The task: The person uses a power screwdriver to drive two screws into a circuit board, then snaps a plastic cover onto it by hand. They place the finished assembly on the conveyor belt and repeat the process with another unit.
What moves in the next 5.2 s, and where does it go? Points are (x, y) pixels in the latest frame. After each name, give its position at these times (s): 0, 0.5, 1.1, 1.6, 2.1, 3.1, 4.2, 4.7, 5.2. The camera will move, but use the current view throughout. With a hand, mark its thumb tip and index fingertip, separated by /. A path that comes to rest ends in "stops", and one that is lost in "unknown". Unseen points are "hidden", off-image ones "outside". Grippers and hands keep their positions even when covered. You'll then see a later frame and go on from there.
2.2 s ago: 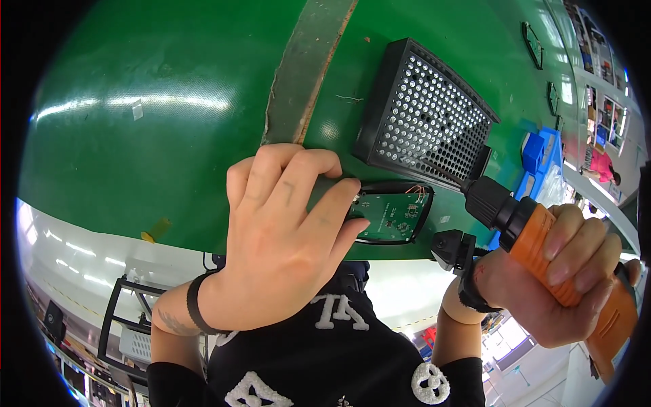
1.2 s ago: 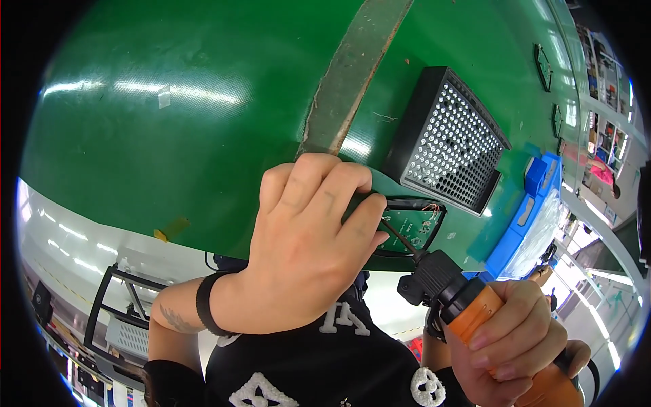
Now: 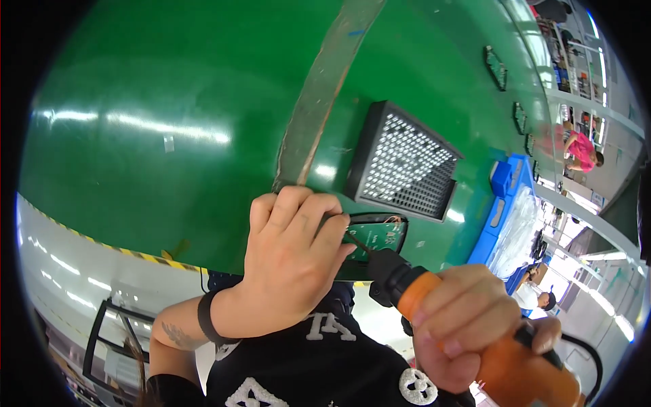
orange power screwdriver: (468, 331) (548, 302) (557, 236) (546, 225) (539, 226) (465, 326) (464, 326) (462, 318) (516, 256)
circuit board in black housing: (368, 236) (480, 24) hidden hidden hidden hidden hidden hidden hidden
circuit board in black housing: (495, 67) (495, 67) (503, 70) (364, 268) (385, 241) (394, 236) hidden (394, 237) (390, 233)
left hand: (339, 252)/(349, 226) (468, 10)/outside (492, 70)/(493, 56) (338, 301)/(365, 269) (361, 262)/(374, 245) (358, 256)/(383, 240) unknown
right hand: (471, 384)/(515, 358) (569, 316)/(586, 301) (570, 251)/(586, 233) (564, 227)/(577, 212) (556, 221)/(581, 211) (469, 364)/(533, 345) (476, 363)/(531, 351) (468, 358)/(530, 339) (550, 285)/(538, 287)

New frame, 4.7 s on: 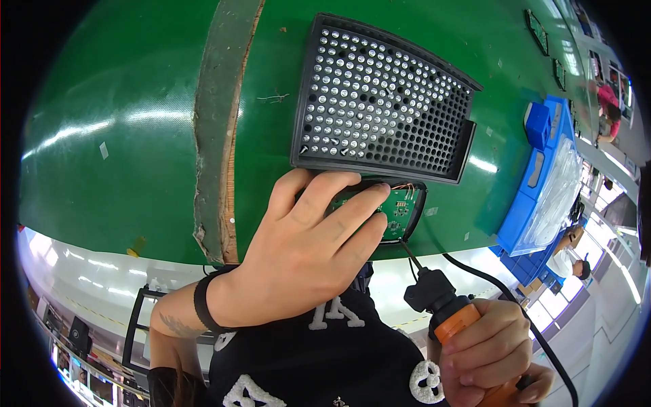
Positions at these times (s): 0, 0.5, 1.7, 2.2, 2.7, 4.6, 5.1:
orange power screwdriver: (470, 341) (564, 265) (484, 336) (491, 340) (493, 339) hidden hidden
left hand: (354, 241)/(376, 219) (328, 225)/(329, 190) (334, 228)/(338, 186) unknown
right hand: (465, 399)/(550, 393) (600, 334)/(584, 320) unknown

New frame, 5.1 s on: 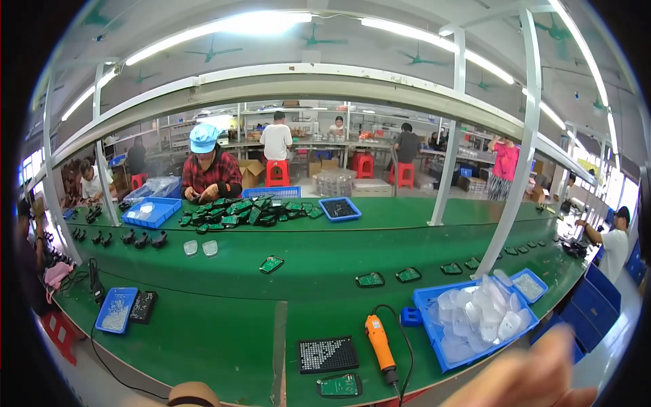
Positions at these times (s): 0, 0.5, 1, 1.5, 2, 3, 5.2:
orange power screwdriver: (379, 344) (379, 344) (380, 339) (431, 309) (429, 267) (350, 289) (357, 363)
circuit board in black housing: (339, 386) (339, 386) (338, 385) (330, 350) (304, 271) stops
circuit board in black housing: (369, 279) (369, 279) (369, 279) (369, 279) (362, 280) (342, 396) (348, 384)
left hand: (290, 401)/(252, 358) outside (330, 406)/(325, 391) (321, 372)/(313, 350) (354, 289)/(350, 269) outside/(344, 398) (346, 400)/(345, 389)

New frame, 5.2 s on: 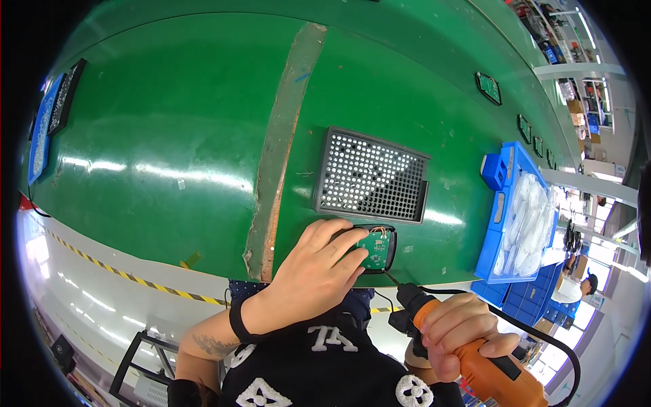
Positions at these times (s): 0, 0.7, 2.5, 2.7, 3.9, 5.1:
orange power screwdriver: (470, 351) (514, 290) (442, 315) (440, 313) (558, 297) (530, 198)
circuit board in black housing: (371, 248) (367, 249) hidden hidden (419, 11) (419, 11)
circuit board in black housing: (488, 88) (488, 88) (488, 88) (488, 88) (463, 78) (362, 252)
left hand: (353, 270)/(362, 255) (344, 263)/(348, 241) unknown
right hand: (437, 357)/(487, 345) (512, 304)/(568, 259) (409, 336)/(495, 298) (405, 334)/(491, 299) (554, 308)/(579, 284) (514, 178)/(543, 156)

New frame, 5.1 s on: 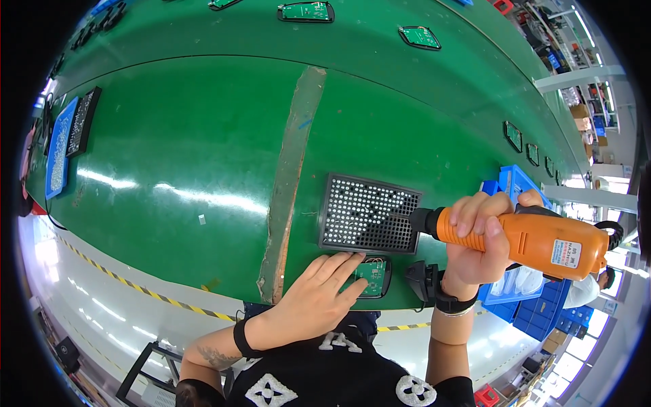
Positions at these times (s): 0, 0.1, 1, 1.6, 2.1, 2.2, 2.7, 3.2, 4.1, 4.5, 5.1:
orange power screwdriver: (509, 236) (508, 237) (494, 296) (451, 375) (450, 371) (450, 371) (445, 365) (475, 285) (453, 276) (430, 356) (413, 354)
circuit board in black housing: (366, 277) (366, 276) (353, 294) (359, 294) (357, 293) (357, 293) (356, 289) (331, 289) (332, 293) (322, 292) (316, 294)
right hand: (493, 219)/(525, 193) (492, 222)/(525, 194) (476, 279)/(533, 254) (423, 377)/(467, 371) (424, 373)/(466, 367) (423, 373)/(466, 367) (413, 372)/(457, 360) (474, 284)/(521, 239) (416, 282)/(463, 225) (409, 369)/(480, 351) (392, 361)/(456, 341)

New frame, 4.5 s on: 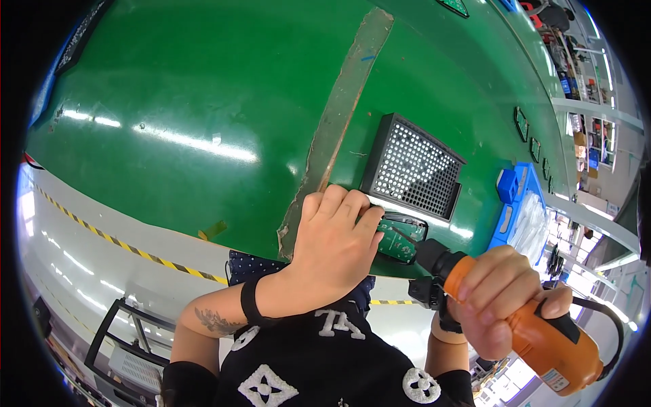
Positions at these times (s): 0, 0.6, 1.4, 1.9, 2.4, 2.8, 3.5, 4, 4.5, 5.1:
orange power screwdriver: (514, 313) (502, 311) (512, 317) (511, 321) (510, 321) (502, 311) (498, 306) (519, 325) (543, 342) (563, 322)
circuit board in black housing: (399, 237) (394, 239) (390, 237) (389, 238) (387, 237) (390, 236) (397, 248) (402, 258) (496, 40) (509, 4)
left hand: (373, 235)/(380, 213) (373, 238)/(381, 216) (370, 243)/(376, 235) (369, 246)/(375, 237) (367, 249)/(378, 237) (372, 240)/(375, 219) unknown
right hand: (488, 331)/(561, 303) (477, 323)/(545, 294) (495, 329)/(563, 301) (493, 334)/(563, 305) (492, 335)/(562, 306) (480, 319)/(560, 292) (474, 314)/(548, 287) (506, 345)/(561, 320) (547, 347)/(562, 336) (563, 328)/(583, 317)

